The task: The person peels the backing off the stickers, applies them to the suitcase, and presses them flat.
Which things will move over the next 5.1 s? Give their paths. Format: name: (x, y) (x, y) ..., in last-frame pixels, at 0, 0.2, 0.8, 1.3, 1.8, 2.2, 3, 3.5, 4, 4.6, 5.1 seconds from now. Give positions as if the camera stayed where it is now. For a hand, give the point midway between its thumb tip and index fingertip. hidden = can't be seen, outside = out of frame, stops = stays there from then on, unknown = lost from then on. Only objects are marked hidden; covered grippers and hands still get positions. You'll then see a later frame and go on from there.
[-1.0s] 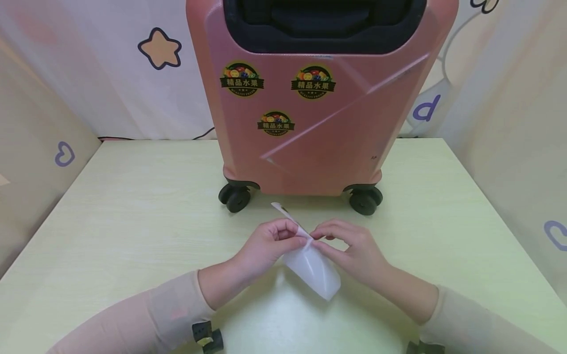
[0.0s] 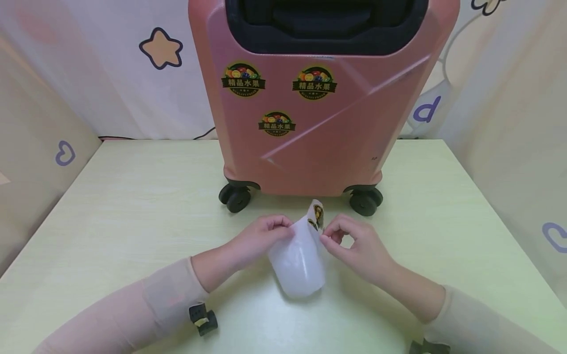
white sticker backing sheet: (299, 256) (296, 250) (296, 243) stops
round fruit sticker: (315, 225) (315, 230) (310, 236) (319, 226) (312, 221) (319, 212) (306, 204) (305, 198) (298, 168) (292, 161) (292, 161)
round fruit sticker: (319, 213) (327, 218) (326, 230) hidden hidden hidden (330, 234) stops
left hand: (298, 230) (296, 225) (291, 219) (293, 206) (319, 230) (315, 220) (294, 202) (276, 189) (240, 147) (249, 146) (249, 146)
right hand: (322, 237) (323, 237) (326, 235) (334, 223) (324, 221) (317, 222) (318, 212) (321, 202) (315, 176) (309, 169) (309, 169)

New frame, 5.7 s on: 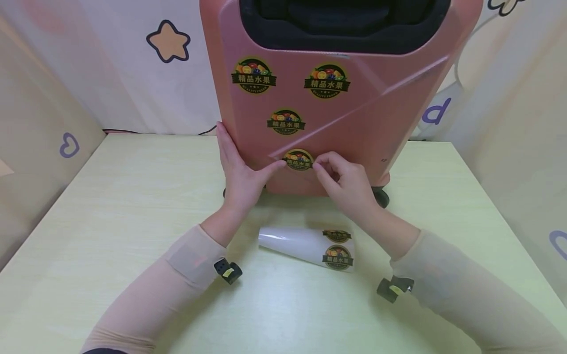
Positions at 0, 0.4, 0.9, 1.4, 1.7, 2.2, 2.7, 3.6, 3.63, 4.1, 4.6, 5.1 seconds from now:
left hand: (256, 144) (257, 143) (276, 164) (283, 174) (283, 171) (282, 173) (284, 173) (286, 168) (286, 168) (286, 165) (286, 176) (290, 167)

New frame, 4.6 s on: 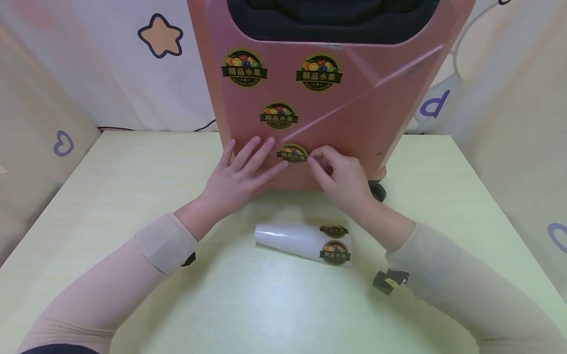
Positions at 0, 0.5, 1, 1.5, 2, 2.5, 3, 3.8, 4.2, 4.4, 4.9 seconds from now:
left hand: (282, 172) (284, 162) (285, 158) (288, 161) (289, 172) (288, 159) (289, 156) (288, 170) (292, 163) (294, 157) (295, 165)

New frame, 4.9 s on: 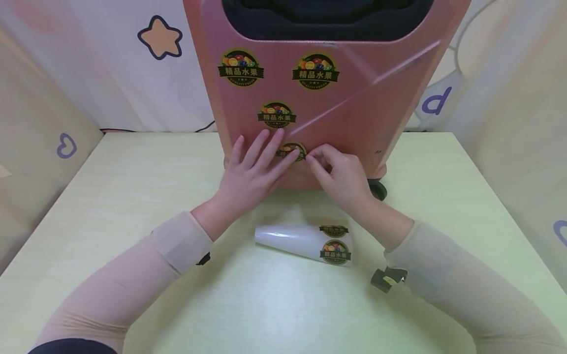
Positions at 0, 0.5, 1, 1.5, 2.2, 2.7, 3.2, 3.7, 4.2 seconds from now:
left hand: (294, 165) (295, 162) (296, 169) (296, 159) (297, 160) (298, 175) (306, 169) (300, 111) unknown
right hand: (310, 162) (310, 162) (310, 162) (311, 163) (317, 164) (319, 168) (320, 170) (310, 181) unknown

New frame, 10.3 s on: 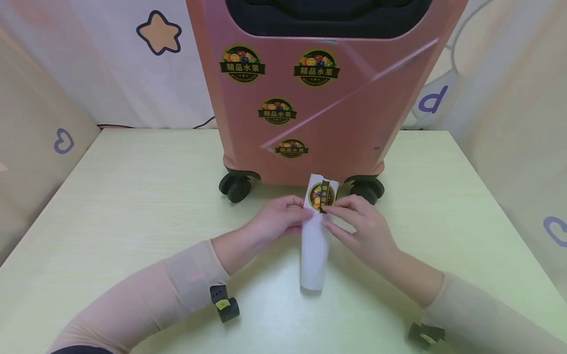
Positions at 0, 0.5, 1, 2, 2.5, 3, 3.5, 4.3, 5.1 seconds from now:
white sticker backing sheet: (316, 232) (323, 240) (319, 240) (313, 239) (311, 240) (296, 229) (297, 227) (303, 226) (285, 218)
round fruit sticker: (322, 197) (320, 197) (317, 199) (324, 201) (325, 203) (328, 207) (333, 213) (331, 204) (324, 194)
left hand: (313, 210) (316, 208) (316, 210) (317, 213) (316, 213) (309, 206) (307, 208) (311, 197) (333, 209)
right hand: (323, 214) (324, 213) (323, 214) (327, 218) (329, 216) (335, 214) (342, 213) (346, 206) (337, 200)

